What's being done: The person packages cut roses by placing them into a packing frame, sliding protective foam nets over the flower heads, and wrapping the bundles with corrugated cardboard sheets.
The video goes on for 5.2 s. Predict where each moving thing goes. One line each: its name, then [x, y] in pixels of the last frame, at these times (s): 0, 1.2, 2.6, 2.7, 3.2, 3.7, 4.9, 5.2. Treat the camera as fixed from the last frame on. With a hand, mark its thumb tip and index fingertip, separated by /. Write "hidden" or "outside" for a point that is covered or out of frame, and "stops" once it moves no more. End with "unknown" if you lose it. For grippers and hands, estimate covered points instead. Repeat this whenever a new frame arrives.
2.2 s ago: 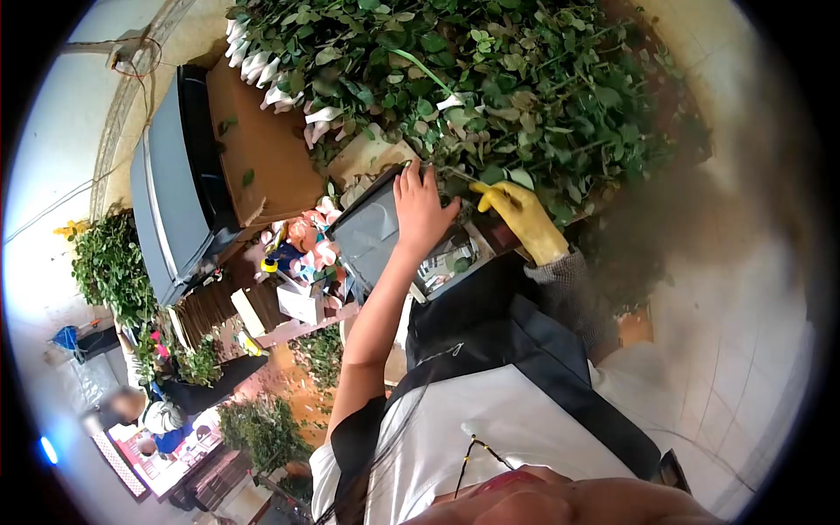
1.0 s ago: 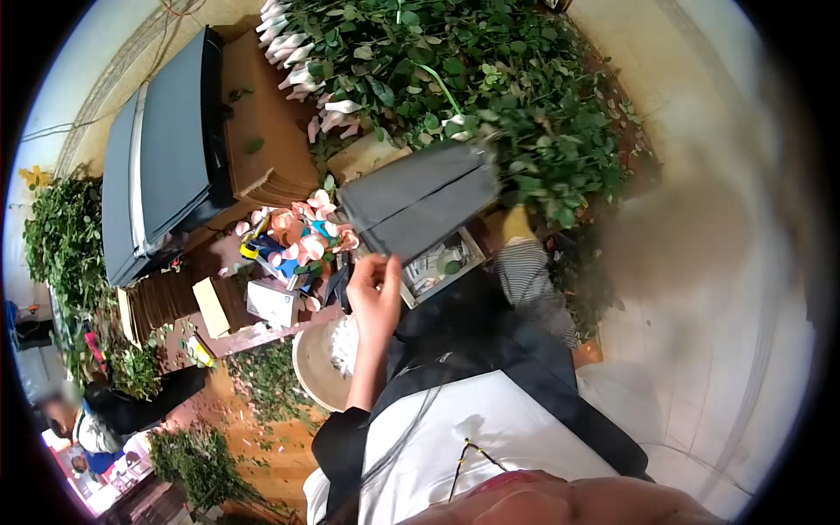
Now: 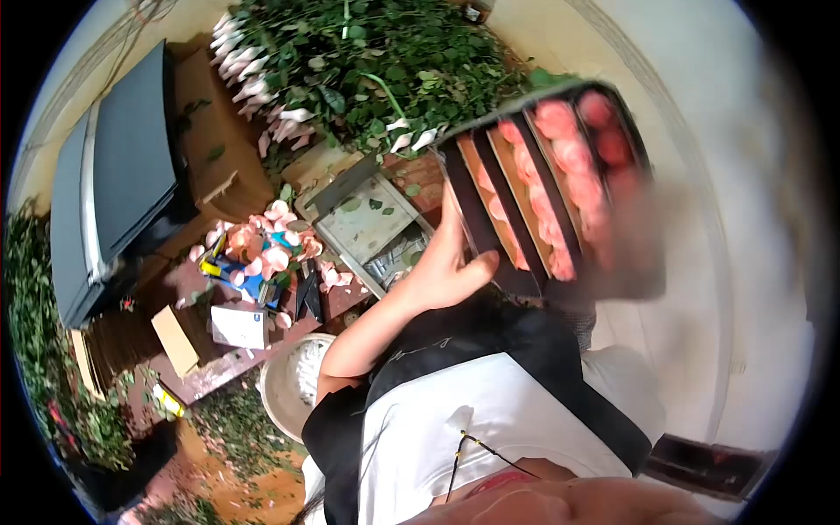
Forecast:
wrapped bouquet of pink roses: [546, 192] [334, 278] outside outside outside hidden hidden hidden
left hand: [490, 257]/[467, 161] [411, 307]/[313, 358] [469, 474]/[460, 473] [466, 478]/[458, 475] [404, 497]/[396, 495] [282, 314]/[275, 303] [73, 286]/[76, 281] [71, 285]/[71, 283]
right hand: [563, 180]/[549, 155] [327, 193]/[310, 194] outside outside [347, 500]/[347, 495] [375, 211]/[361, 190] [384, 191]/[372, 175] [390, 193]/[375, 173]

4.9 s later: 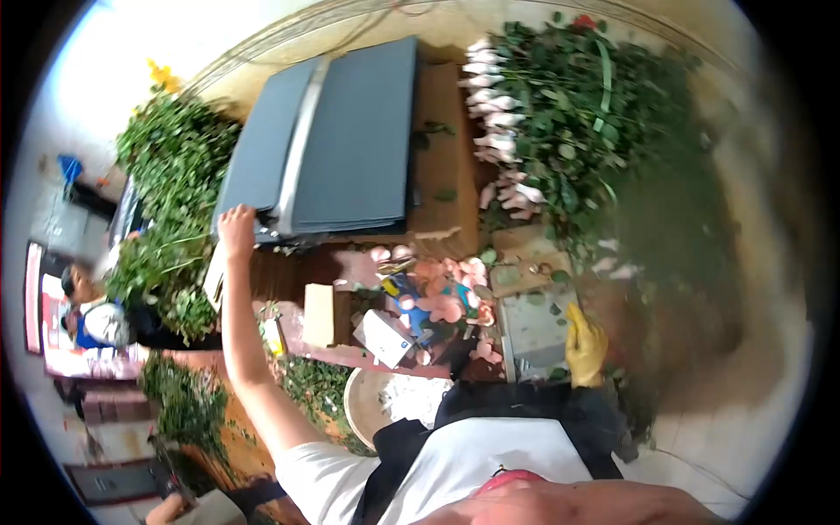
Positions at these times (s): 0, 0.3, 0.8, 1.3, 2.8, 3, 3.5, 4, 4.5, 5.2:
dark gray corrugated wrapping sheet: [325, 142] [333, 133] [386, 150] [590, 228] [600, 333] [596, 343] [540, 325] [542, 323] [556, 322] [556, 316]
left hand: [244, 219]/[250, 215] [242, 213]/[242, 210] [407, 189]/[404, 172] [322, 244]/[384, 209] [577, 284]/[567, 268] [589, 302]/[588, 285] [521, 325]/[518, 318] [535, 341]/[531, 314] [540, 343]/[537, 309] [537, 345]/[540, 306]
right hand: [572, 325]/[572, 306] [575, 328]/[574, 307] [627, 283]/[636, 232] [681, 304]/[675, 278] [666, 338]/[658, 334] [619, 321]/[623, 307] [550, 325]/[554, 322] [550, 326]/[556, 311] [539, 328]/[522, 304] [587, 306]/[580, 289]

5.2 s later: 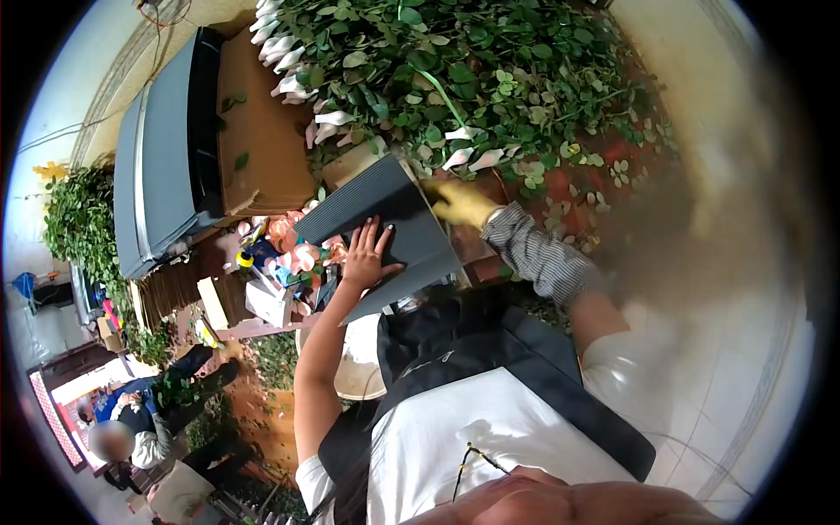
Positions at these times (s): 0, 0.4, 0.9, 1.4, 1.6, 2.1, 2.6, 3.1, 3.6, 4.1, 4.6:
dark gray corrugated wrapping sheet: [390, 239] [387, 234] [400, 251] [411, 251] [410, 249] [419, 257] [418, 259] [417, 252] [414, 257] stops
small brown cardboard piece: hidden hidden [204, 313] [196, 310] [204, 297] [238, 322] [378, 248] stops
yellow sticker sheet: hidden hidden hidden hidden hidden [253, 235] [253, 235] [253, 235] [253, 235] [250, 235] [260, 272]
left hand: [401, 268]/[388, 227] [398, 267]/[388, 228] [392, 266]/[379, 235] [211, 311]/[203, 310] [222, 299]/[211, 304] [251, 320]/[239, 304] [376, 241]/[372, 244] [268, 280]/[270, 282] [240, 247]/[240, 243] [240, 242]/[240, 242] [248, 286]/[244, 280]
right hand: [429, 216]/[421, 198] [412, 282]/[387, 259] [400, 257]/[378, 222] [423, 250]/[389, 217] [421, 250]/[391, 216] [423, 247]/[391, 215] [416, 241]/[393, 216] [401, 243]/[373, 225] [401, 256]/[374, 226] stops

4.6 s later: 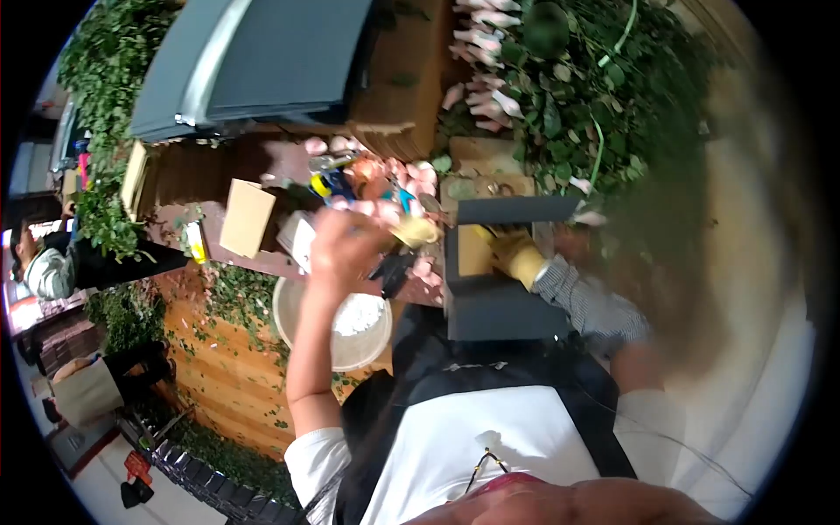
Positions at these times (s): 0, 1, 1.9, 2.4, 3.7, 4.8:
yellow sticker sheet: [412, 231] [489, 457] stops
light green strap: [598, 148] [598, 148] [598, 148] [625, 162] hidden hidden
left hand: [374, 237]/[378, 228] [522, 428]/[538, 379] [486, 262]/[474, 248] [484, 260]/[471, 252] [488, 267]/[475, 257] [494, 260]/[479, 255]
right hand: [496, 261]/[478, 225] [497, 253]/[478, 224] [576, 233]/[563, 205] [629, 141]/[620, 135] [621, 261]/[632, 257] [628, 217]/[628, 215]

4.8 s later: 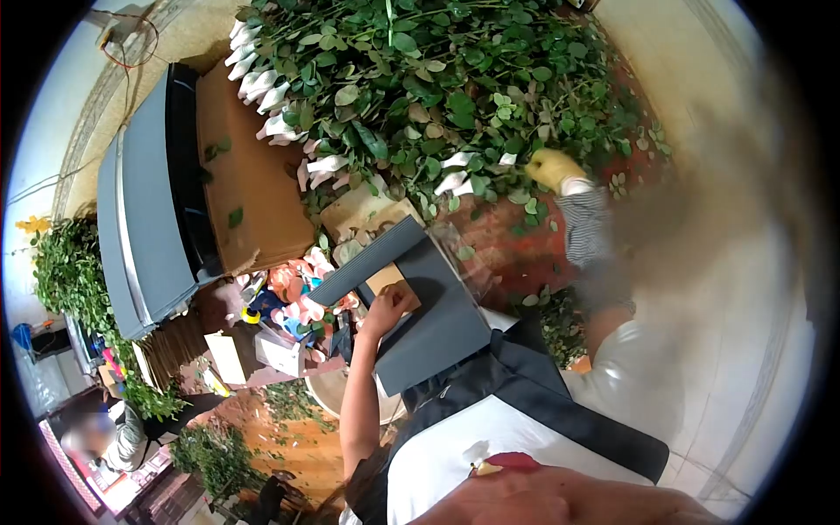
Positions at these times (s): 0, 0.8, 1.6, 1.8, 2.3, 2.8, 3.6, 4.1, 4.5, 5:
leafy rose with white foam net: hidden hidden hidden hidden [432, 149] [345, 152] [468, 274] [387, 314] [474, 269] [466, 272]
left hand: [410, 295]/[400, 295] [410, 295]/[400, 295] [408, 297]/[402, 293] [408, 297]/[402, 295] [408, 297]/[400, 296] [409, 297]/[401, 295] [404, 302]/[405, 292] [402, 295]/[404, 286] [395, 291]/[399, 284] [409, 315]/[406, 302]
right hand: [528, 162]/[531, 159] [575, 195]/[578, 174] [504, 138]/[507, 122] [426, 137]/[420, 118] [435, 139]/[423, 115] [387, 130]/[361, 121] [509, 252]/[484, 242] [414, 286]/[388, 269] [499, 269]/[487, 262] [491, 273]/[481, 256]

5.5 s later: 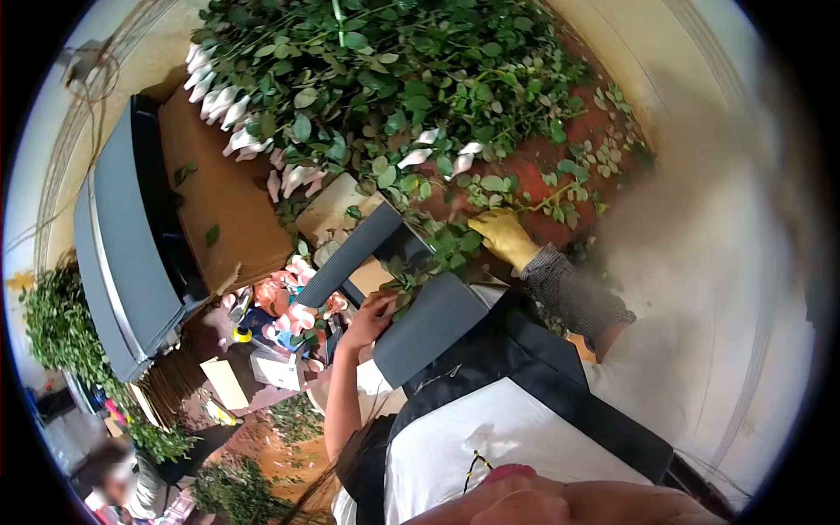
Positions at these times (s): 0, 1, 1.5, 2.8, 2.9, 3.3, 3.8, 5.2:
leafy rose with white foam net: [455, 241] [435, 90] hidden hidden hidden hidden hidden hidden
leafy rose with white foam net: hidden hidden [356, 90] [461, 243] [456, 242] [445, 245] [450, 242] [456, 264]
leafy rose with white foam net: hidden hidden hidden hidden hidden [339, 86] [312, 93] [440, 242]
left hand: [390, 313]/[394, 293] [400, 307]/[392, 290] [402, 308]/[394, 288] [397, 309]/[390, 290] [396, 306]/[385, 287] [396, 305]/[386, 288] [394, 305]/[384, 289] [394, 309]/[378, 285]
right hand: [482, 238]/[470, 221] [448, 88]/[450, 70] [387, 59]/[375, 55] [512, 196]/[502, 184] [496, 162]/[489, 144] [371, 64]/[359, 58] [383, 46]/[366, 44] [477, 207]/[462, 192]

